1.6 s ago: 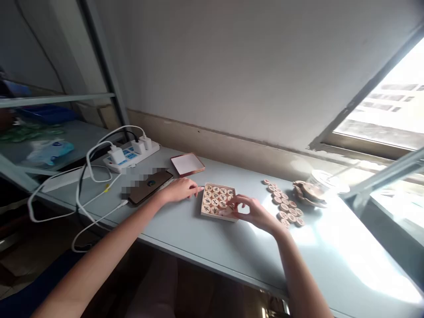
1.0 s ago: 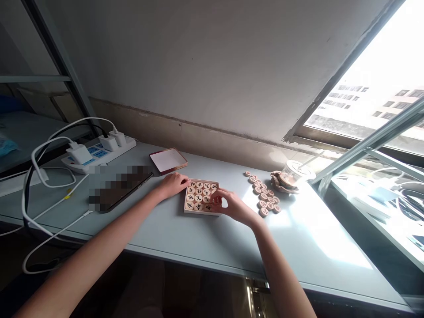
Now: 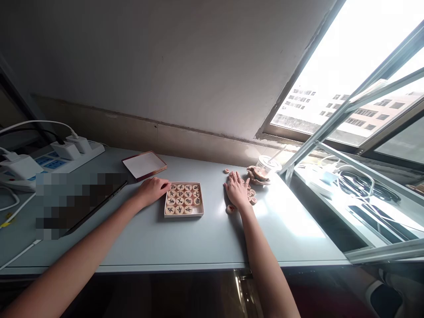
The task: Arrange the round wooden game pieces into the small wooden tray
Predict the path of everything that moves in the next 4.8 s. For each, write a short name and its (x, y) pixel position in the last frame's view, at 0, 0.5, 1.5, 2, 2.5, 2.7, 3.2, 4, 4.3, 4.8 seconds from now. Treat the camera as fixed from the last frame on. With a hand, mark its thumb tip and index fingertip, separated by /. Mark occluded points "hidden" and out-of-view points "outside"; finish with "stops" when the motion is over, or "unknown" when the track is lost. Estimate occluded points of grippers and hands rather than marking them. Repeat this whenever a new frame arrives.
round wooden piece with black character: (232, 184) (201, 201) (198, 208) stops
round wooden piece with red character: hidden hidden hidden (227, 206) (228, 206) (217, 198) (206, 195) (173, 185) stops
round wooden piece with red character: hidden hidden hidden hidden hidden hidden hidden hidden (224, 175) (209, 179)
left hand: (170, 184)/(163, 192) (170, 184)/(163, 193) (171, 184)/(163, 193) (170, 184)/(166, 189) (170, 184)/(167, 187) (169, 184)/(166, 188) (170, 184)/(167, 187) (175, 183)/(172, 184) stops
right hand: (227, 183)/(228, 177) (202, 204)/(200, 199) (196, 210)/(193, 205) (227, 209)/(226, 206) (229, 209)/(226, 203) (214, 197)/(217, 197) (206, 194)/(206, 194) (213, 174)/(213, 167) (224, 176)/(226, 171) (208, 177)/(209, 178)

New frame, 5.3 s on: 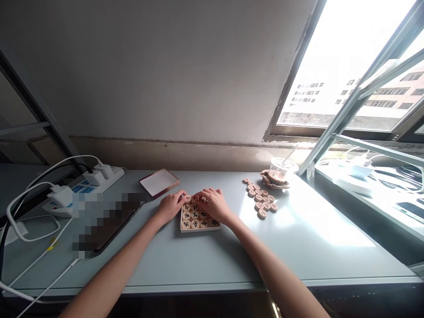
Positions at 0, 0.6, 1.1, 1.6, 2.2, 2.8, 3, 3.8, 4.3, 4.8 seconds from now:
round wooden piece with red character: (246, 181) (246, 181) (232, 185) (200, 198) stops
round wooden piece with red character: hidden hidden hidden hidden hidden (240, 189) (241, 188) (210, 198) stops
left hand: (187, 196)/(187, 199) (187, 196)/(186, 199) (188, 196)/(186, 199) (190, 198)/(186, 198) (190, 199)/(187, 198) (185, 204)/(177, 215) (183, 207)/(176, 216) (180, 204)/(173, 213) (104, 245)/(105, 226) (109, 233)/(112, 217)
right hand: (197, 199)/(195, 198) (209, 191)/(206, 186) (234, 187)/(229, 183) (203, 200)/(199, 198) (212, 192)/(209, 187) (242, 192)/(236, 191) (241, 189)/(239, 187) (210, 201)/(208, 199) (210, 200)/(207, 194) (209, 201)/(207, 195)

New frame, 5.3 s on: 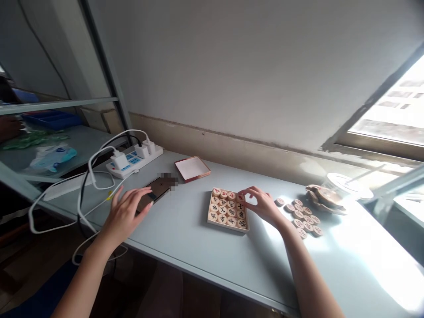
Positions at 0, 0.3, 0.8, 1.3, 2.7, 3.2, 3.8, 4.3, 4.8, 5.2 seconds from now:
round wooden piece with red character: (280, 202) (280, 202) (285, 206) (220, 198) (217, 199) stops
left hand: (151, 204)/(153, 193) (190, 209)/(193, 206) (218, 185)/(209, 193) (216, 191)/(206, 201) (139, 215)/(123, 199) stops
right hand: (242, 199)/(239, 195) (241, 200)/(240, 197) (288, 201)/(286, 203) (226, 202)/(223, 196) (180, 189)/(170, 178) (179, 191)/(166, 182) (178, 189)/(166, 180) (163, 192)/(159, 185) (166, 191)/(163, 185) (166, 192)/(163, 185)

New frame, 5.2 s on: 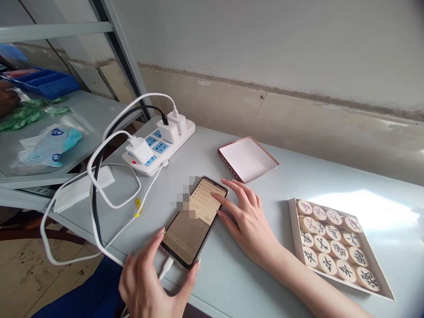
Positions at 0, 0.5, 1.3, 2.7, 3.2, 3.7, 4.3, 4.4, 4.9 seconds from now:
round wooden piece with red character: hidden hidden hidden hidden outside outside (358, 218) (354, 218) (343, 215)
right hand: (222, 210)/(213, 195) (219, 213)/(208, 201) (223, 209)/(216, 192) (374, 245)/(339, 222) outside outside (384, 237)/(372, 221) (379, 233)/(374, 219) outside

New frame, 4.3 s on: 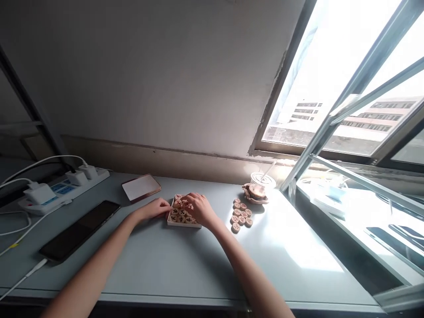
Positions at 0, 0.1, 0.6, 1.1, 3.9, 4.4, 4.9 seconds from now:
round wooden piece with red character: hidden hidden hidden (232, 203) (190, 204) stops
round wooden piece with red character: hidden hidden hidden hidden (242, 205) (244, 203) (183, 205)
right hand: (184, 205)/(181, 200) (184, 205)/(183, 199) (209, 198)/(207, 193) (230, 200)/(228, 200) (199, 206)/(199, 202) (242, 205)/(240, 203) (180, 208)/(181, 204)

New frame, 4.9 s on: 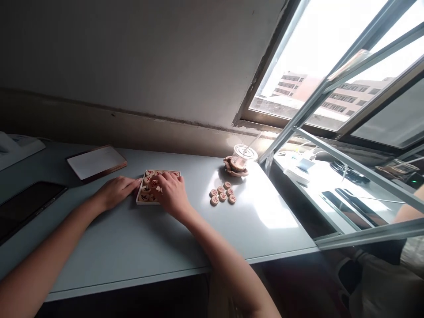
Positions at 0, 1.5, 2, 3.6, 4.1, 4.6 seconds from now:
round wooden piece with red character: (154, 184) (144, 188) stops
round wooden piece with red character: hidden (217, 192) (157, 186) stops
left hand: (141, 181)/(131, 195) (146, 190)/(149, 185) (147, 190)/(139, 187) unknown
right hand: (152, 187)/(154, 181) (217, 187)/(219, 190) (158, 189)/(159, 185) (34, 194)/(29, 191) (32, 196)/(25, 183) (25, 198)/(22, 190)

